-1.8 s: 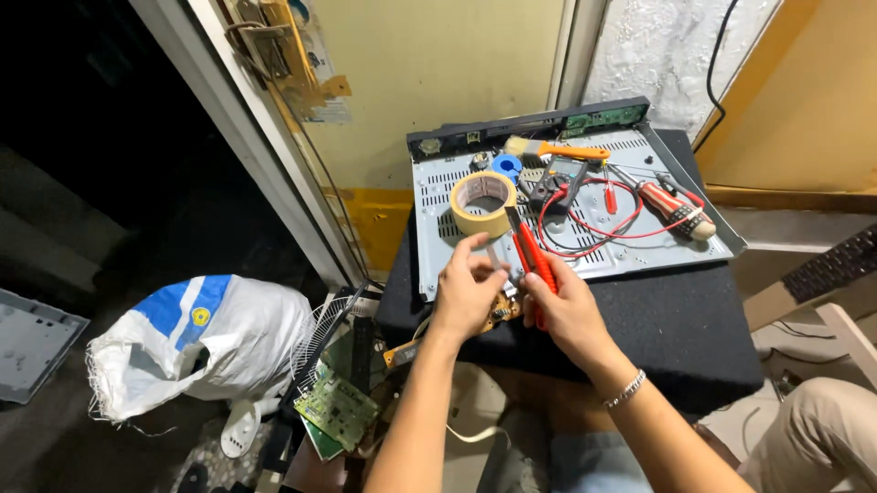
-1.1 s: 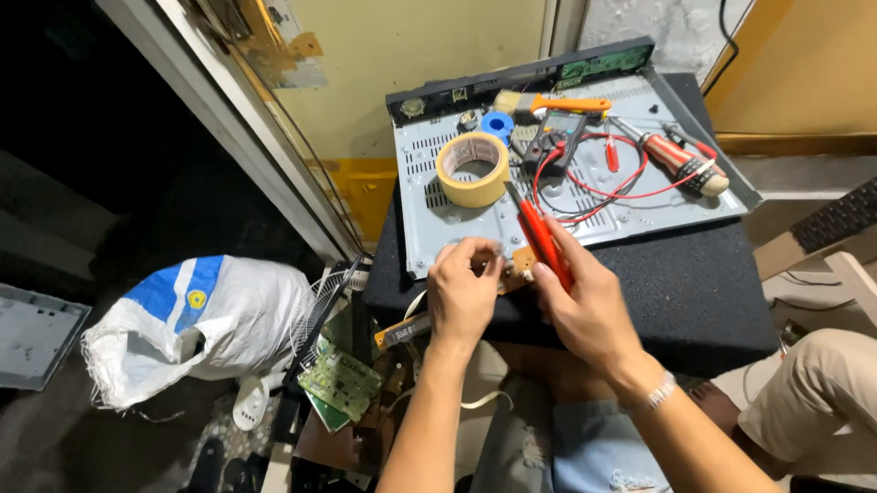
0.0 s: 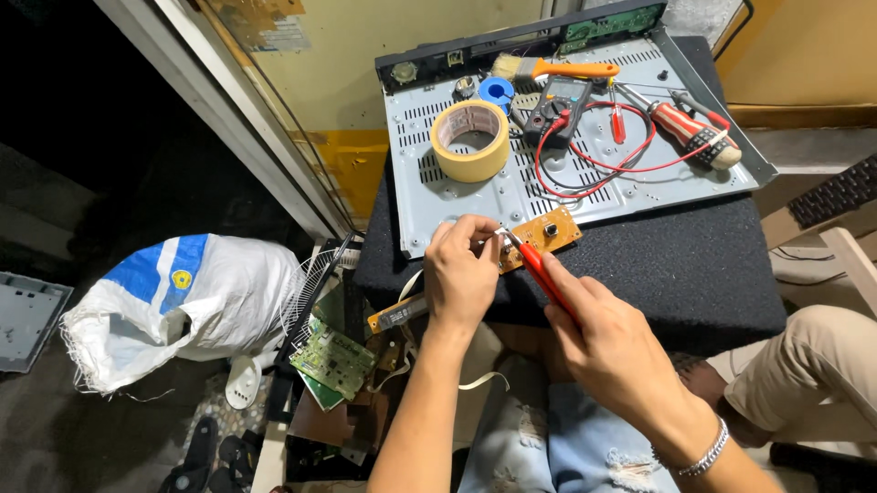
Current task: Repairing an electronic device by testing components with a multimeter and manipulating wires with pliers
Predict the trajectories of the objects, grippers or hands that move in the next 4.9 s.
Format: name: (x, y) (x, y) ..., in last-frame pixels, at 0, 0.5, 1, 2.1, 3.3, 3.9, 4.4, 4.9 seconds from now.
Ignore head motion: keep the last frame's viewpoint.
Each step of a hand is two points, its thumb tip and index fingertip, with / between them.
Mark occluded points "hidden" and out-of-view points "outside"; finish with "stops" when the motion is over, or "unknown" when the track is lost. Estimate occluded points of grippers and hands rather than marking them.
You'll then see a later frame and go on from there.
red utility knife: (543, 275) (540, 275) (554, 265) (578, 237) (581, 191) (581, 191) (581, 191) (592, 190)
right hand: (551, 315)/(541, 253) (552, 316)/(540, 253) (561, 307)/(552, 252) (587, 277)/(569, 209) (511, 238)/(520, 234) (514, 243)/(523, 247) (509, 240)/(513, 233) (524, 206)/(522, 198)

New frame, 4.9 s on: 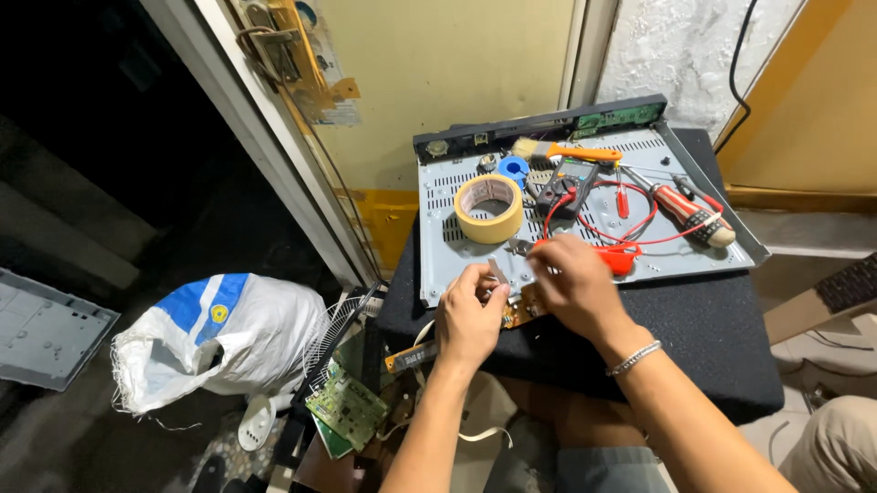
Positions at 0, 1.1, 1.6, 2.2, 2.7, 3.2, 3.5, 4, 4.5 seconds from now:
red utility knife: (592, 256) (670, 214) (547, 357) (553, 358) (555, 358) (551, 358) (550, 358) (547, 360) (542, 358)
white flat ribbon cable: (500, 277) (507, 297) (508, 298) (508, 297) (506, 296) (505, 294) stops
right hand: (530, 266)/(528, 259) (664, 241)/(669, 207) (548, 353)/(544, 306) (554, 350)/(546, 310) (557, 351)/(546, 310) (557, 348)/(543, 308) (558, 350)/(545, 312) (557, 349)/(543, 315) (551, 345)/(537, 309)

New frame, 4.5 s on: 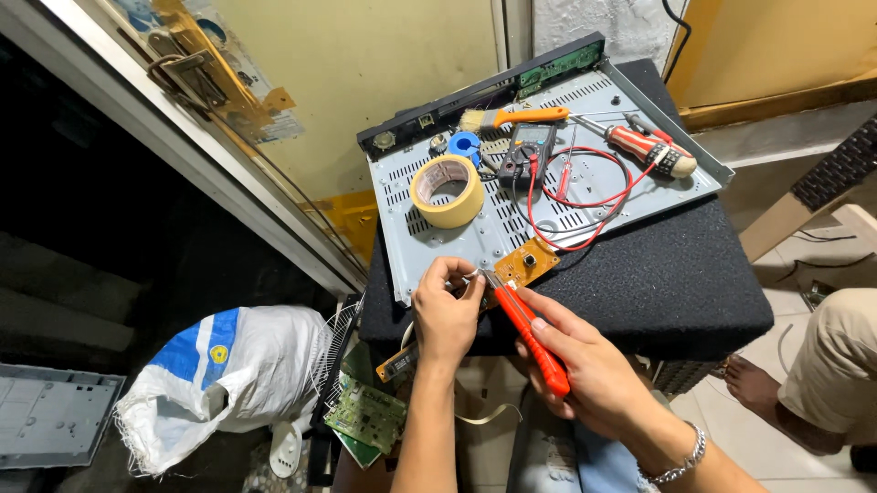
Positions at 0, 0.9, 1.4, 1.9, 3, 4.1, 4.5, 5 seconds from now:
red utility knife: (529, 336) (512, 338) (523, 324) (517, 309) (532, 229) (492, 185) (522, 137) (549, 191)
white flat ribbon cable: (474, 275) (470, 276) (478, 277) (477, 280) (483, 281) (477, 242) (475, 247) (473, 258)
left hand: (477, 279)/(473, 276) (479, 279)/(468, 273) (476, 281)/(472, 276) (480, 280)/(470, 278) (477, 279)/(468, 258) (479, 249)/(482, 258) (474, 245)/(478, 257) (470, 252)/(474, 246)
right hand: (533, 322)/(514, 287) (516, 329)/(495, 286) (528, 311)/(502, 274) (526, 297)/(497, 271) (535, 238)/(526, 204) (492, 208)/(490, 194) (500, 156)/(514, 137) (499, 221)/(486, 211)

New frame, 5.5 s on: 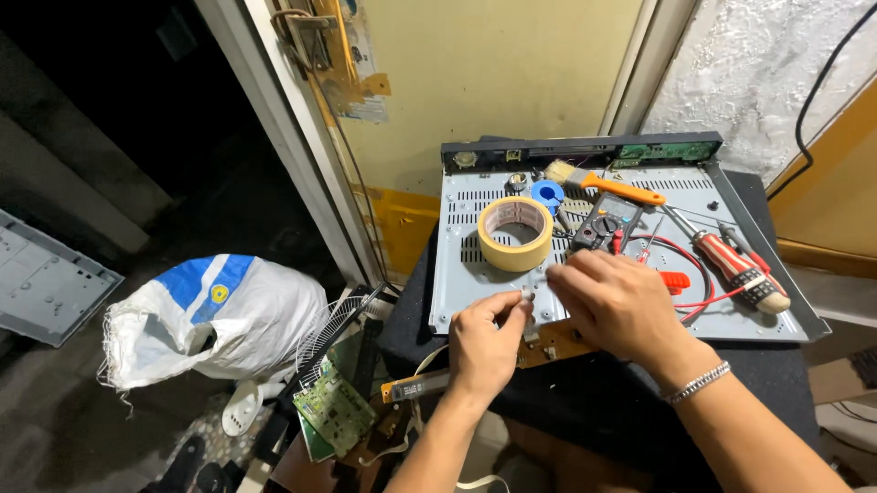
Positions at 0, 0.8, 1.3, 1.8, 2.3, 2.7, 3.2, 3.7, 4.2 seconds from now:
right hand: (561, 282)/(554, 280) (553, 286)/(549, 282) (555, 285)/(551, 277) (559, 277)/(556, 266) (551, 286)/(548, 280) (549, 286)/(546, 282) (553, 281)/(551, 275) (551, 282)/(551, 279) (542, 286)/(552, 277)

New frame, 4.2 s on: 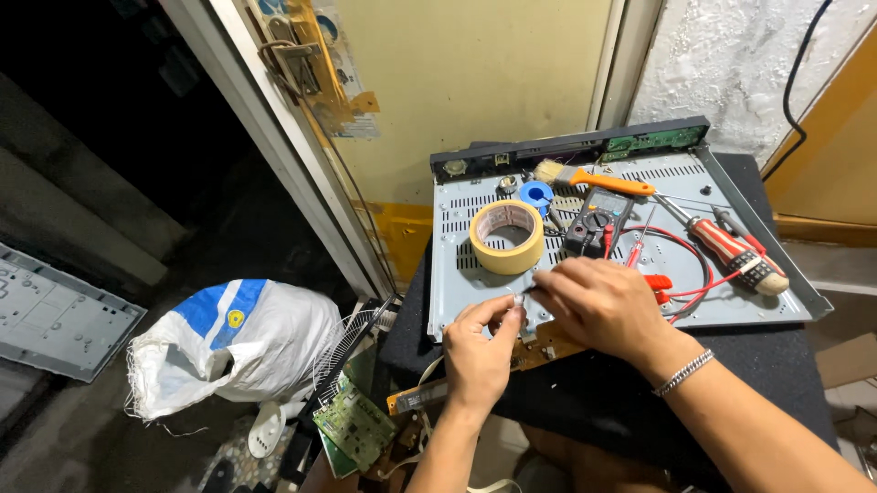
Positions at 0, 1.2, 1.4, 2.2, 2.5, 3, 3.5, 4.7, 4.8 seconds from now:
red utility knife: (610, 286) (611, 292) (612, 290) (618, 286) (620, 286) (625, 286) (622, 292) (543, 351) (543, 352)
right hand: (531, 289)/(540, 280) (536, 294)/(545, 288) (537, 294)/(544, 286) (543, 289)/(553, 289) (538, 292)/(549, 287) (543, 283)/(554, 276) (549, 291)/(549, 284) (538, 374)/(535, 314) (537, 372)/(534, 314)

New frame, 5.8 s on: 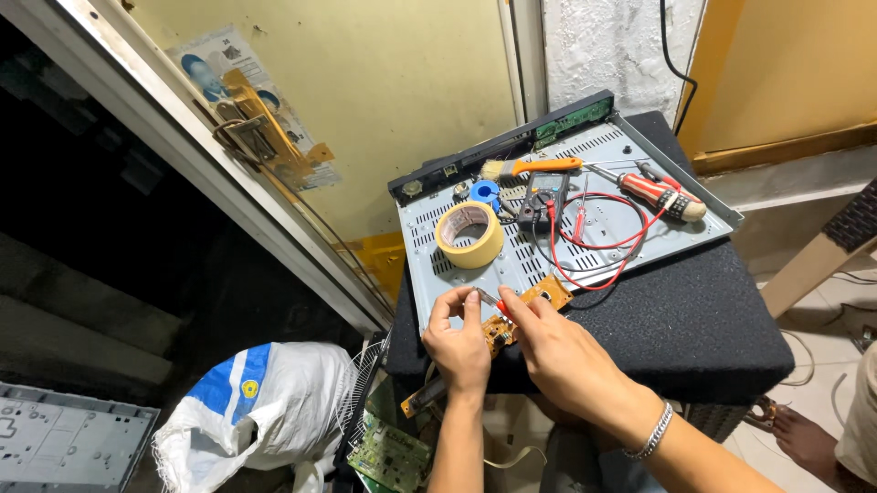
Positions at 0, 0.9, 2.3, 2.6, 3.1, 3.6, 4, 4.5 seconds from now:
red utility knife: (514, 316) (514, 316) (526, 316) (520, 316) (531, 321) (548, 309) (564, 253) (519, 249)
left hand: (471, 294)/(472, 292) (470, 295)/(471, 293) (468, 295)/(469, 294) (468, 295)/(471, 293) (467, 295)/(470, 293) (482, 295)/(480, 290) (478, 292)/(484, 283) (488, 290)/(496, 283)
right hand: (525, 336)/(501, 290) (533, 336)/(500, 294) (540, 336)/(517, 293) (535, 340)/(510, 295) (554, 348)/(526, 305) (547, 324)/(538, 287) (559, 264)/(548, 234) (502, 252)/(488, 243)

